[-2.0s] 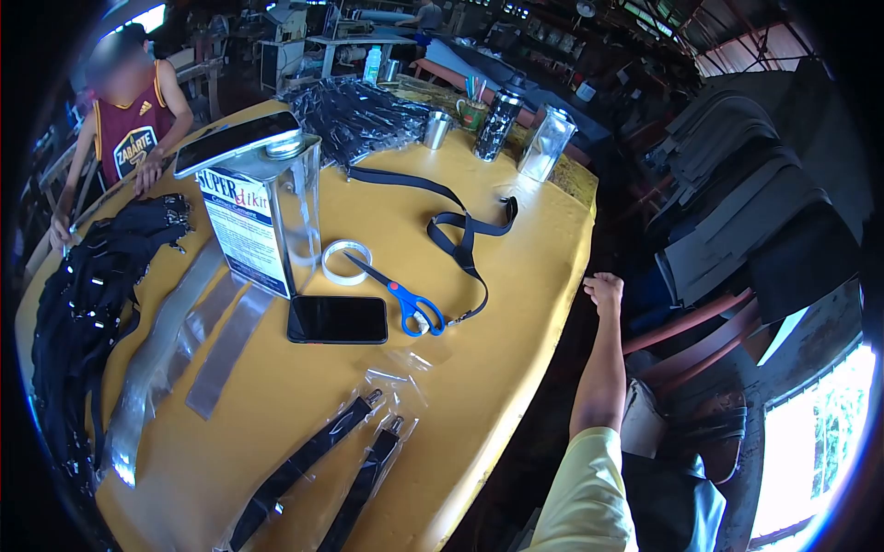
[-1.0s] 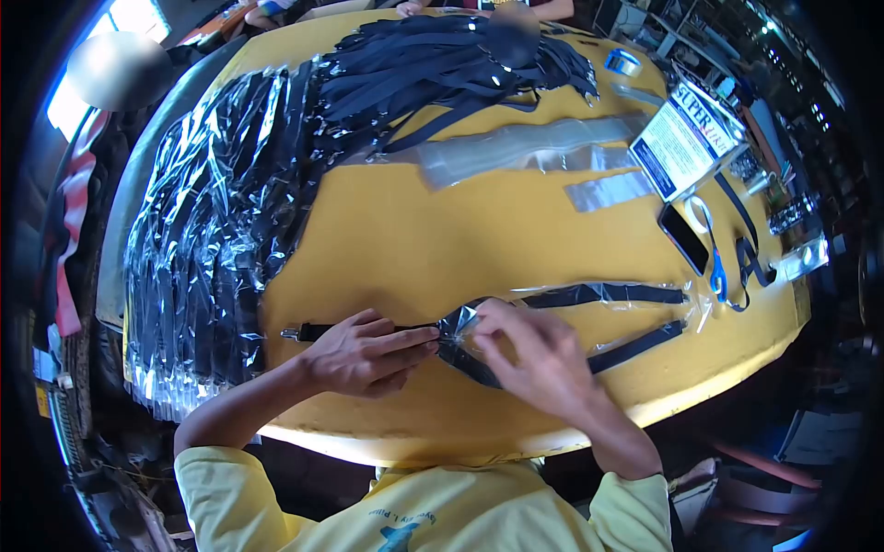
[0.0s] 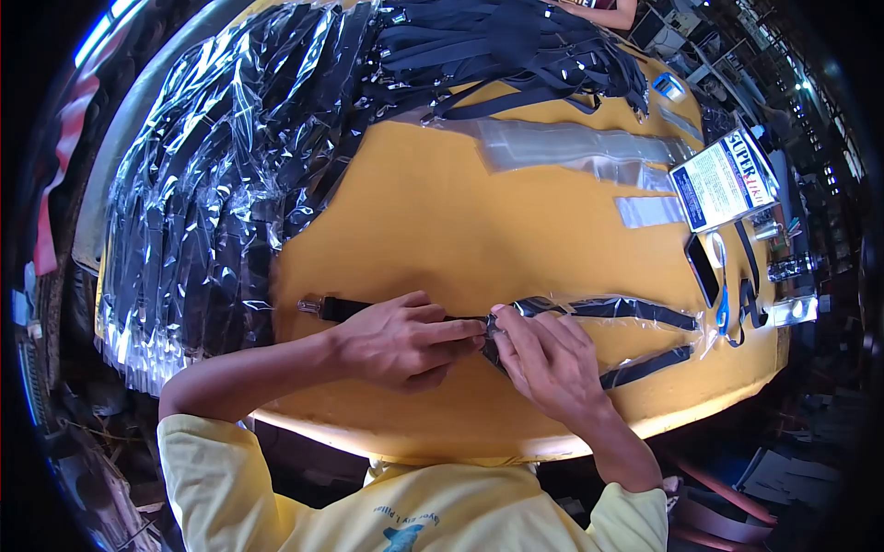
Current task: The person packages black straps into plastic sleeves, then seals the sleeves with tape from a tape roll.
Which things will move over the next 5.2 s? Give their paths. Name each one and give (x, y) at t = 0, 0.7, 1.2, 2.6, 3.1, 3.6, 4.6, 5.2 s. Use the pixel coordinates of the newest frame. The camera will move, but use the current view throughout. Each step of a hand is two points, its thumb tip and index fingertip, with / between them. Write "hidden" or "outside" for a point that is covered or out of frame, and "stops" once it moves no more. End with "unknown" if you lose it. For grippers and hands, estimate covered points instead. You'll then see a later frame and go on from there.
Y-shaped black strap in clear plastic sleeves: (522, 310) (525, 310) (527, 311) (521, 311) (519, 311) (513, 301) (503, 293) (512, 279)
left hand: (445, 364)/(473, 344) (443, 364)/(476, 344) (444, 364)/(475, 345) (441, 363)/(478, 343) (442, 361)/(478, 341) (439, 366)/(479, 341) (440, 359)/(488, 341) (454, 369)/(502, 329)
right hand: (511, 340)/(500, 299) (509, 340)/(495, 301) (508, 344)/(486, 299) (494, 333)/(510, 273) (496, 344)/(510, 280) (498, 346)/(523, 274) (523, 347)/(537, 278) (546, 334)/(554, 282)

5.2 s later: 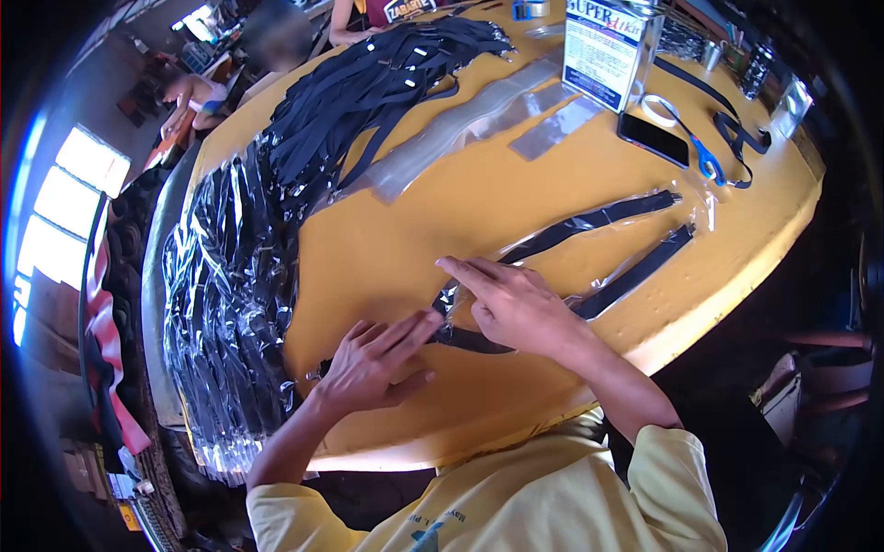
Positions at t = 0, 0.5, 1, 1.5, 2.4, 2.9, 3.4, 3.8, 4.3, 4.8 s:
Y-shaped black strap in clear plastic sleeves: (490, 268) (490, 266) (485, 262) (474, 277) (389, 297) (375, 297) (363, 312) (365, 307) (374, 294) (369, 287)
small clear plastic scrap: hidden hidden hidden hidden hidden hidden (646, 195) (624, 188) (652, 174) (548, 211)
left hand: (419, 369)/(432, 319) (370, 393)/(365, 355) (381, 364)/(353, 322) (356, 374)/(345, 350) (238, 325)/(228, 302) (562, 302)/(568, 233) (532, 260)/(536, 198) (501, 305)/(502, 251) (546, 299)/(555, 238) (517, 257)/(522, 211)
right hand: (475, 303)/(444, 259) (425, 344)/(400, 323) (409, 343)/(376, 307) (596, 251)/(601, 211) (553, 293)/(556, 237) (616, 221)/(633, 186) (646, 209)/(653, 206) (634, 190)/(640, 186) (661, 182)/(665, 179) (557, 218)/(559, 205)

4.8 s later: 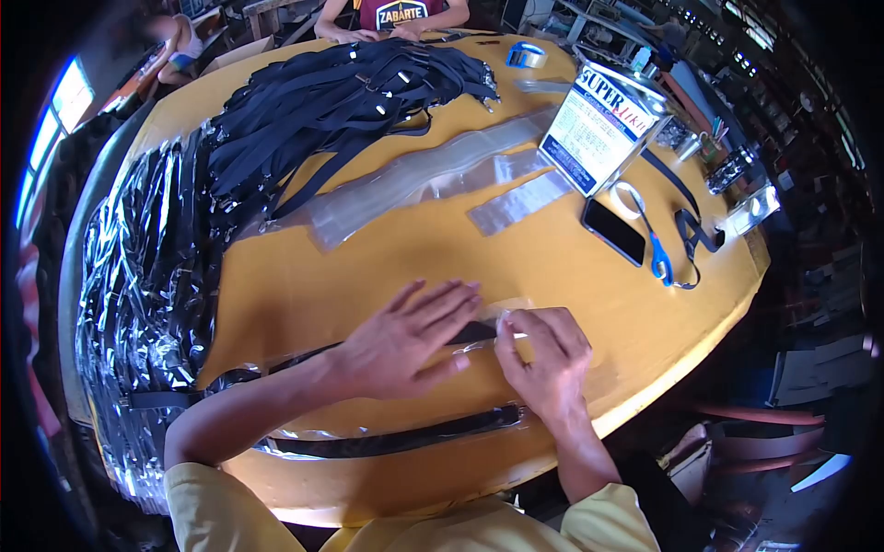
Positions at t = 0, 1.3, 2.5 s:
Y-shaped black strap in clear plastic sleeves: (297, 362) (317, 360) (299, 361)
left hand: (461, 355)/(475, 306) (391, 382)/(409, 345) (383, 377)/(417, 347)

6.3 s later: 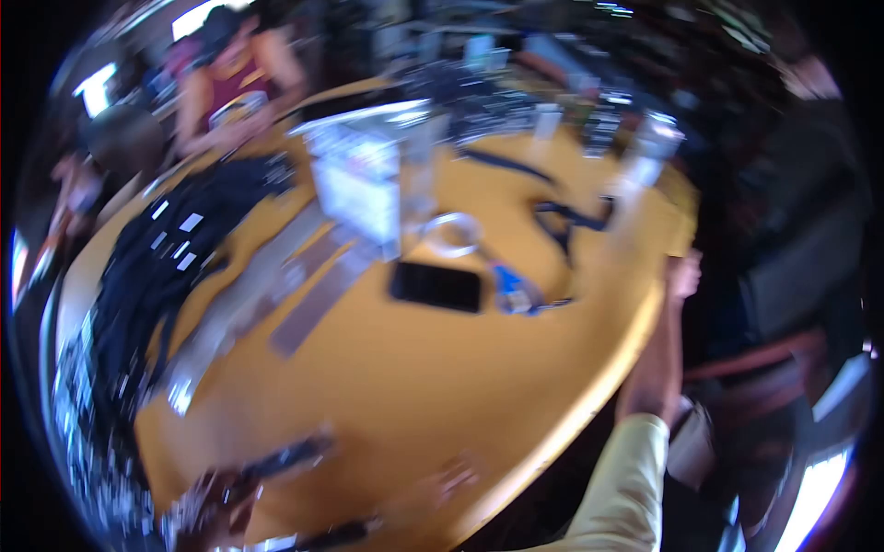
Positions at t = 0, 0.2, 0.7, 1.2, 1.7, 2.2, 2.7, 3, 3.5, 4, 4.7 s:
piece of clear tape: hidden (613, 196) (203, 466) (239, 452) (236, 451) (235, 455) (239, 471) (245, 470) (247, 472) (249, 471) (243, 475)
left hand: (249, 500)/(259, 481) (248, 506)/(255, 485) (247, 507)/(253, 485) (245, 508)/(251, 485) (238, 495)/(231, 469) (227, 463)/(215, 431) (227, 476)/(206, 438) (241, 478)/(222, 441) (246, 478)/(231, 442) (250, 477)/(235, 435) (234, 487)/(207, 442)
right hand: (684, 250)/(696, 257) (617, 207)/(631, 194) (203, 444)/(209, 437) (250, 419)/(239, 429) (249, 418)/(239, 429) (250, 418)/(239, 431) (247, 424)/(238, 434) stops

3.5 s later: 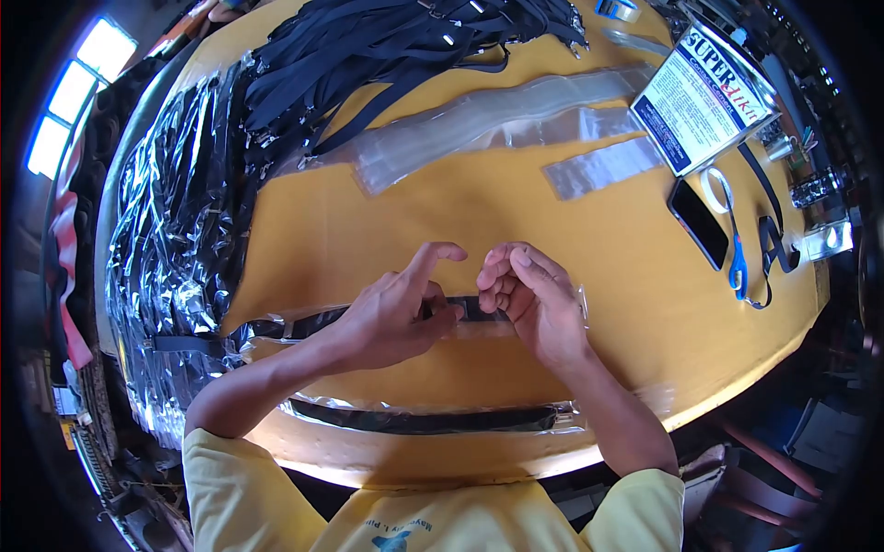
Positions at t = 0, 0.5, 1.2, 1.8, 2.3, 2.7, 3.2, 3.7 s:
Y-shaped black strap in clear plastic sleeves: (312, 324) (312, 324) (312, 324) (312, 324) (312, 324) (312, 324) (312, 324) (356, 295)
left hand: (453, 314)/(453, 260) (454, 314)/(462, 253) (412, 318)/(414, 247) (465, 382)/(461, 309) (469, 390)/(468, 302) (426, 376)/(414, 278) (217, 381)/(211, 334) (248, 363)/(239, 321)
right hand: (523, 248)/(493, 258) (523, 248)/(492, 261) (520, 250)/(489, 261) (526, 246)/(494, 260) (568, 224)/(515, 245) (786, 274)/(735, 246) (493, 442)/(498, 365) (527, 400)/(545, 311)

